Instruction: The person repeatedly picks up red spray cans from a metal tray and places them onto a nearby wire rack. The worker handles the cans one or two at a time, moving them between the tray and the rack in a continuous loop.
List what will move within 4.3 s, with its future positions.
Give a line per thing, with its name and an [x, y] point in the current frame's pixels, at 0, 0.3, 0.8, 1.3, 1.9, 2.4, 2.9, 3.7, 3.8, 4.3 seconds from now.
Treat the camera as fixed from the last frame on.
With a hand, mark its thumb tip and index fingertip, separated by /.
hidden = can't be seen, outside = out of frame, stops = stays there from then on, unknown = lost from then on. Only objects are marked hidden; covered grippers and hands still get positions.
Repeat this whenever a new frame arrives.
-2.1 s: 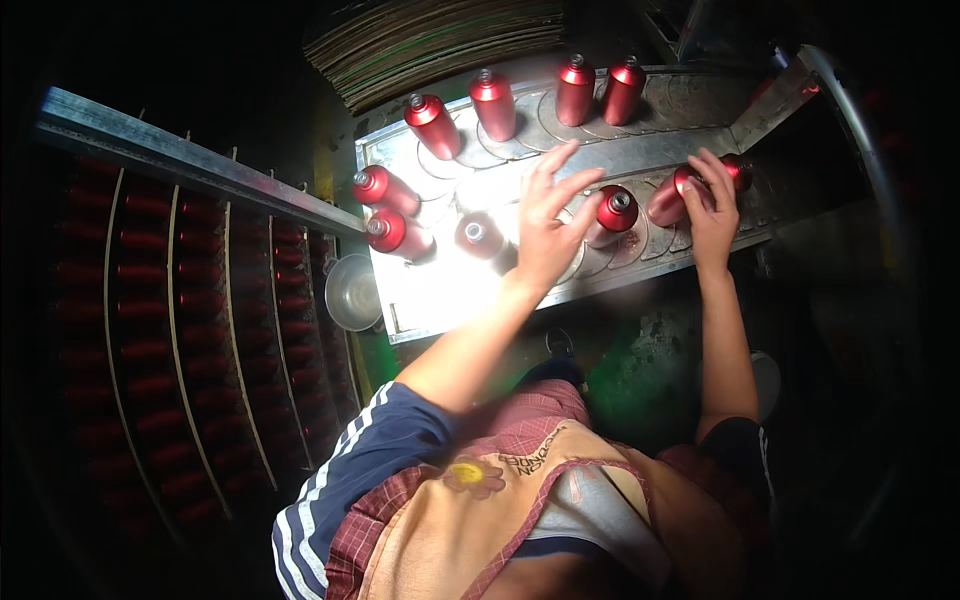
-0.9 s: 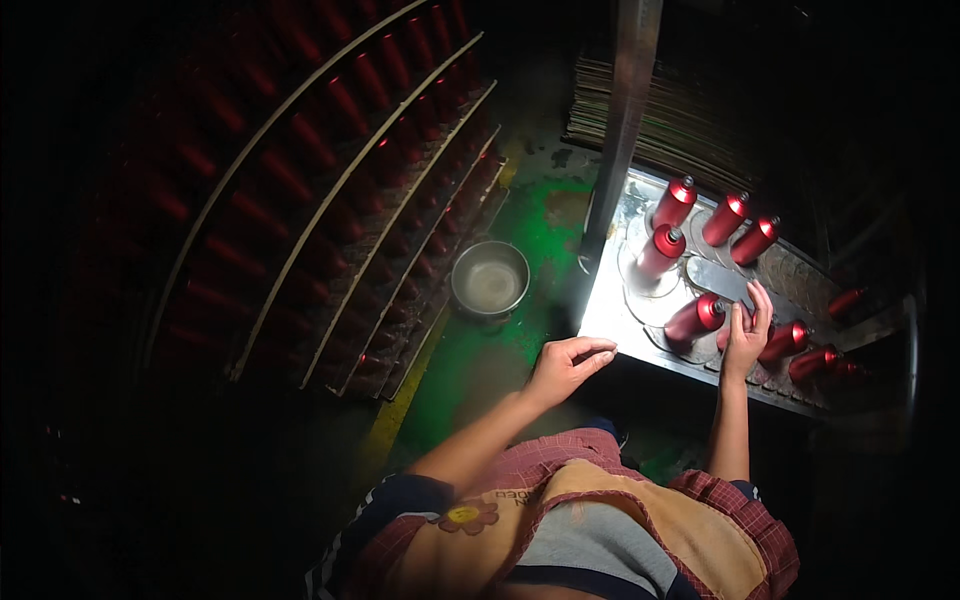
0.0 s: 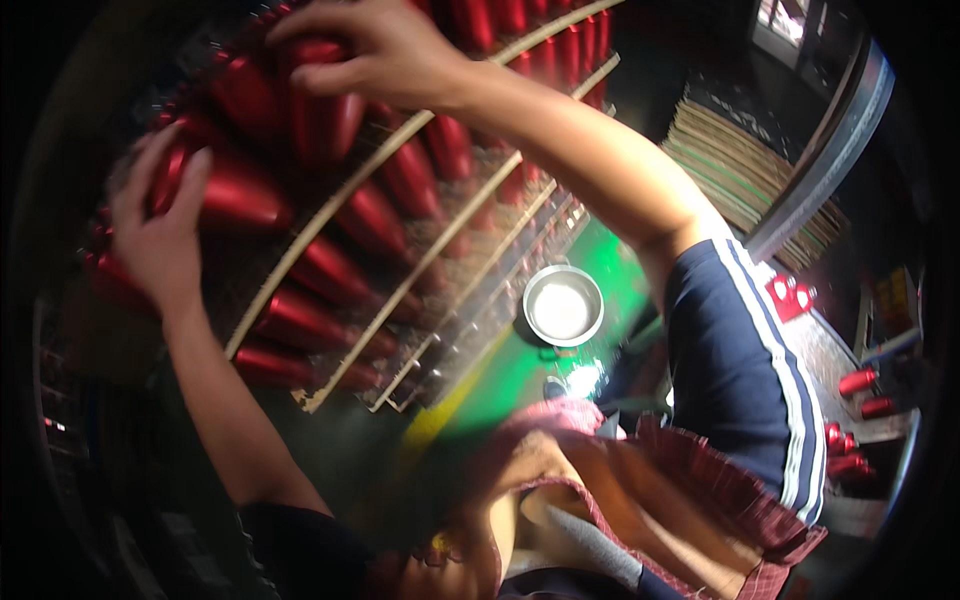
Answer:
red metal bottle: [222, 189] [416, 305] [518, 242] [510, 288] [544, 369] [642, 298] [618, 308] hidden hidden hidden
red metal bottle: [322, 102] [551, 182] [603, 217] [617, 298] [828, 390] [776, 338] [709, 287] hidden hidden hidden
red metal bottle: hidden hidden hidden hidden hidden hidden hidden [252, 152] [252, 152] [226, 156]
left hand: [201, 150]/[175, 120] [336, 258]/[344, 227] [513, 246]/[534, 244] [499, 265]/[521, 268] [533, 330]/[544, 327] [638, 310]/[642, 297] [568, 304]/[571, 293] [250, 127]/[242, 119] [250, 127]/[242, 119] [227, 147]/[214, 141]
right hand: [296, 86]/[274, 42] [617, 154]/[609, 138] [615, 215]/[580, 213] [654, 273]/[636, 265] [841, 388]/[857, 373] [778, 324]/[789, 310] [695, 334]/[696, 322] [311, 78]/[304, 68] [311, 77]/[304, 68] [299, 84]/[292, 72]

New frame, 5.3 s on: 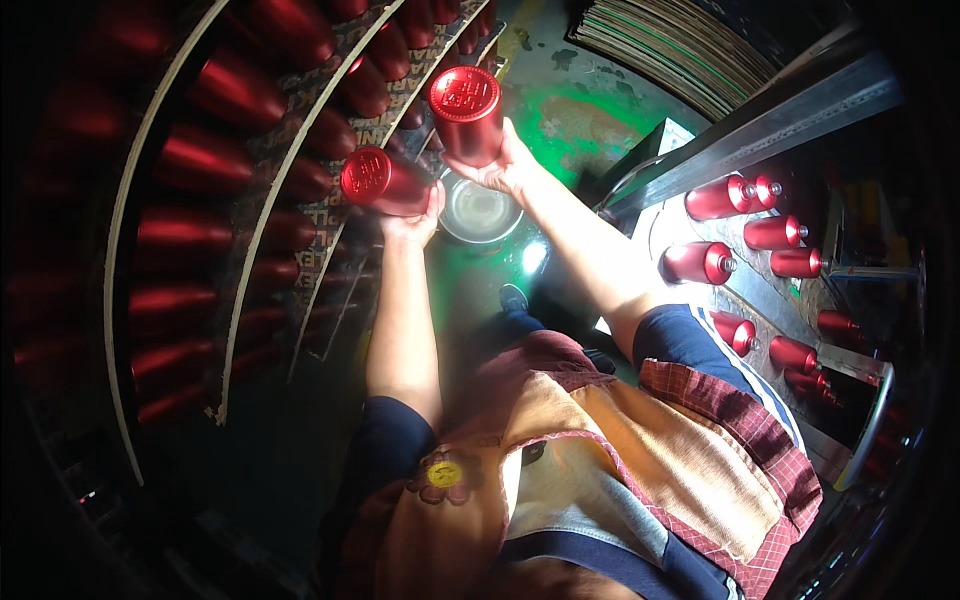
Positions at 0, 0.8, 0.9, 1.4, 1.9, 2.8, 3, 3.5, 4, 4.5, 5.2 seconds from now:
red metal bottle: [387, 183] [435, 325] [456, 354] [761, 308] [777, 247] hidden hidden hidden hidden hidden hidden
red metal bottle: [468, 115] [674, 353] [710, 390] [781, 360] [817, 368] hidden hidden hidden hidden hidden hidden
red metal bottle: hidden hidden hidden hidden hidden hidden hidden [55, 395] [133, 562] [406, 306] [432, 229]
red metal bottle: hidden hidden hidden hidden hidden hidden hidden [35, 365] hidden [544, 186] [623, 283]
left hand: [383, 181]/[414, 171] [403, 278]/[431, 268] [430, 305]/[458, 300] [786, 272]/[783, 245] [786, 255]/[790, 248] [337, 576]/[331, 560] [153, 584]/[133, 576] unknown
right hand: [485, 110]/[458, 115] [735, 355]/[730, 334] [754, 405]/[760, 388] [791, 357]/[802, 353] [779, 407]/[789, 400] [643, 304]/[632, 292] [148, 314]/[46, 368] unknown

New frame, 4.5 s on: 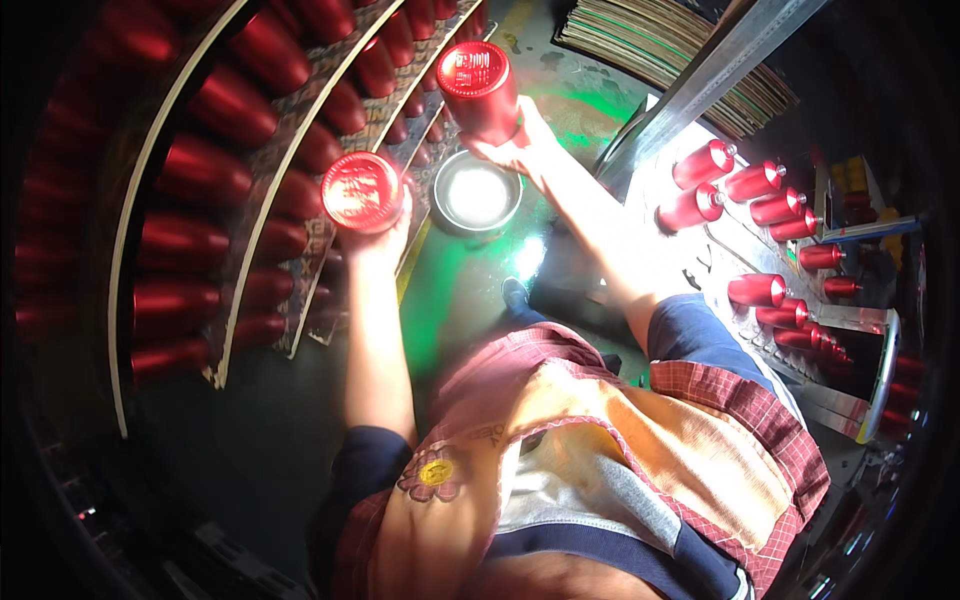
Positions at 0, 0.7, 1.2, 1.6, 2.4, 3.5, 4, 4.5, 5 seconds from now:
red metal bottle: [365, 195] [399, 159] [642, 353] [848, 361] [828, 260] [832, 382] [832, 382] hidden hidden
red metal bottle: [478, 93] [566, 172] [647, 488] [680, 494] [853, 394] [845, 396] [845, 396] hidden hidden
left hand: [344, 184]/[368, 164] [404, 143]/[432, 133] [632, 260]/[649, 290] [848, 257]/[848, 249] [803, 257]/[811, 250] [812, 327]/[815, 326] [718, 409]/[723, 397] outside/[167, 590] unknown
right hand: [504, 96]/[476, 92] [604, 152]/[568, 139] [667, 510]/[669, 493] [691, 517]/[694, 502] [856, 406]/[864, 410] [822, 396]/[823, 389] [741, 414]/[739, 403] [579, 304]/[566, 274] unknown

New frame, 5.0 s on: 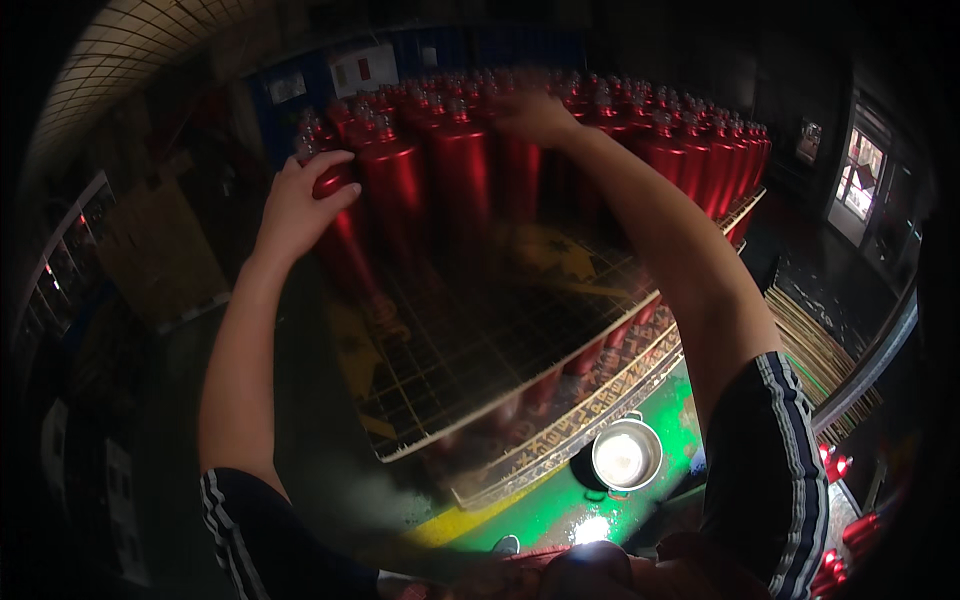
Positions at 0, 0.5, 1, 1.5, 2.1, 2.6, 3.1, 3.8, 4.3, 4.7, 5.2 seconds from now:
red metal bottle: [342, 225] [335, 324] [651, 473] [638, 375] [607, 385] [762, 448] [756, 484] hidden hidden hidden hidden
red metal bottle: [518, 165] [661, 236] [764, 439] [728, 374] [738, 483] [763, 532] [763, 514] hidden hidden hidden hidden
red metal bottle: hidden hidden hidden hidden hidden hidden hidden hidden [394, 212] [401, 240] [425, 398]
red metal bottle: hidden hidden hidden hidden hidden hidden hidden hidden [574, 203] [597, 238] [655, 352]
left hand: [351, 190]/[346, 155] [301, 325]/[259, 272] [641, 425]/[618, 383] [631, 371]/[652, 373] [615, 381]/[630, 385] [767, 453]/[778, 439] [727, 480]/[744, 468] [414, 376]/[424, 363] [407, 186]/[405, 158] [385, 217]/[384, 198] [402, 362]/[404, 347]
right hand: [492, 130]/[485, 103] [675, 248]/[698, 189] [804, 435]/[805, 414] [735, 387]/[718, 380] [768, 467]/[759, 454] [775, 537]/[790, 526] [750, 514]/[763, 504] [711, 403]/[712, 387] [549, 182]/[555, 159] [609, 234]/[626, 207] [655, 361]/[650, 355]

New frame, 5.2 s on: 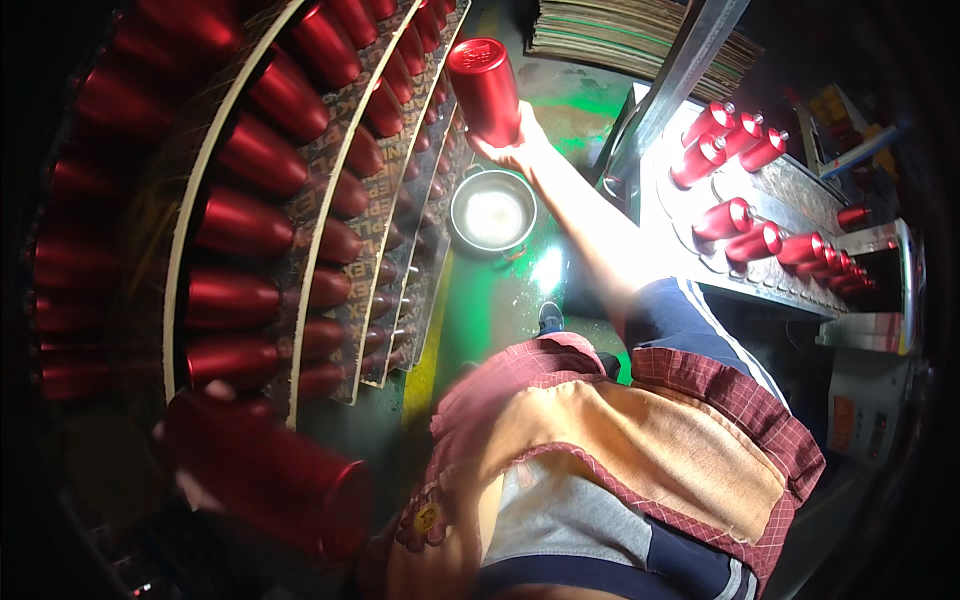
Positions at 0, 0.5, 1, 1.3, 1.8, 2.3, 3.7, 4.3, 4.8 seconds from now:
red metal bottle: [267, 472] [375, 261] [421, 174] [435, 183] [665, 125] [679, 122] hidden hidden hidden
red metal bottle: [485, 91] [528, 106] [684, 260] [791, 233] [735, 146] [707, 130] hidden hidden hidden
red metal bottle: hidden hidden hidden hidden hidden hidden [87, 192] [77, 243] [190, 266]
red metal bottle: hidden hidden hidden hidden hidden hidden [125, 114] [155, 88] [371, 57]
left hand: [199, 482]/[185, 455] [372, 234]/[394, 210] [431, 173]/[448, 166] [438, 176]/[459, 169] [659, 88]/[640, 65] [677, 118]/[681, 112] [75, 185]/[66, 181] [59, 268]/[46, 272] [176, 255]/[147, 247]
right hand: [494, 103]/[481, 101] [526, 107]/[492, 111] [682, 237]/[675, 230] [819, 255]/[820, 244] [730, 138]/[732, 123] [780, 240]/[784, 226] [117, 109]/[105, 101] [154, 52]/[150, 34] [377, 58]/[378, 58]

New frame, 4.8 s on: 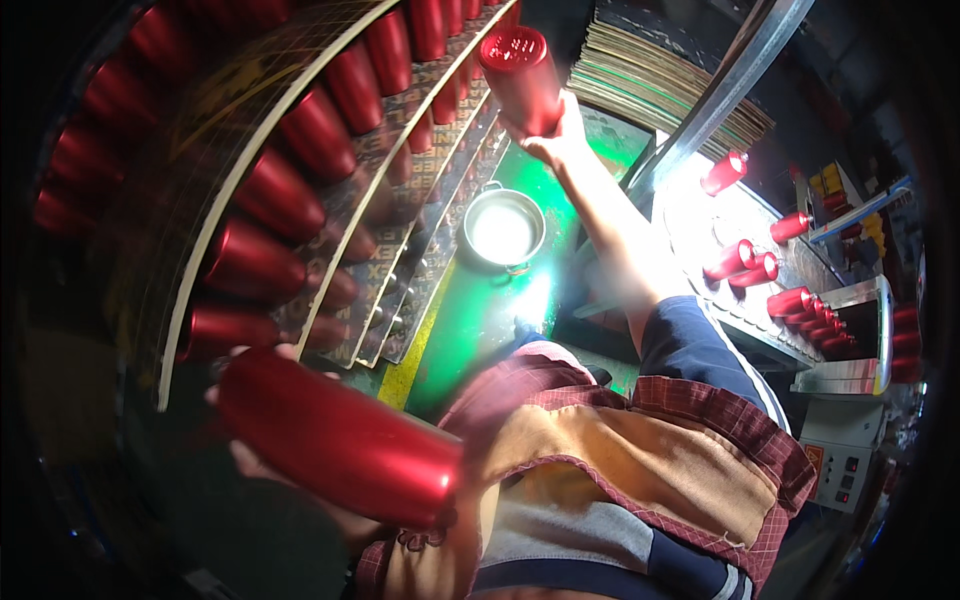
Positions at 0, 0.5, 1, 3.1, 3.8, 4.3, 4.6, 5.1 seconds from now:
red metal bottle: [339, 438] [474, 254] [463, 150] hidden hidden hidden hidden hidden
red metal bottle: [522, 81] [550, 115] [614, 155] hidden hidden hidden hidden hidden
red metal bottle: hidden hidden hidden [64, 218] [72, 256] [227, 311] [380, 345] [448, 167]
red metal bottle: hidden hidden hidden hidden [147, 75] outside [540, 76] [539, 101]
left hand: [302, 421]/[212, 394] [453, 201]/[470, 182] [472, 155]/[490, 148] unknown
right hand: [536, 87]/[527, 84] [550, 115]/[530, 112] [607, 140]/[581, 136] [192, 16]/[151, 9] [148, 59]/[134, 25] outside [585, 52]/[587, 34] [549, 94]/[518, 95]

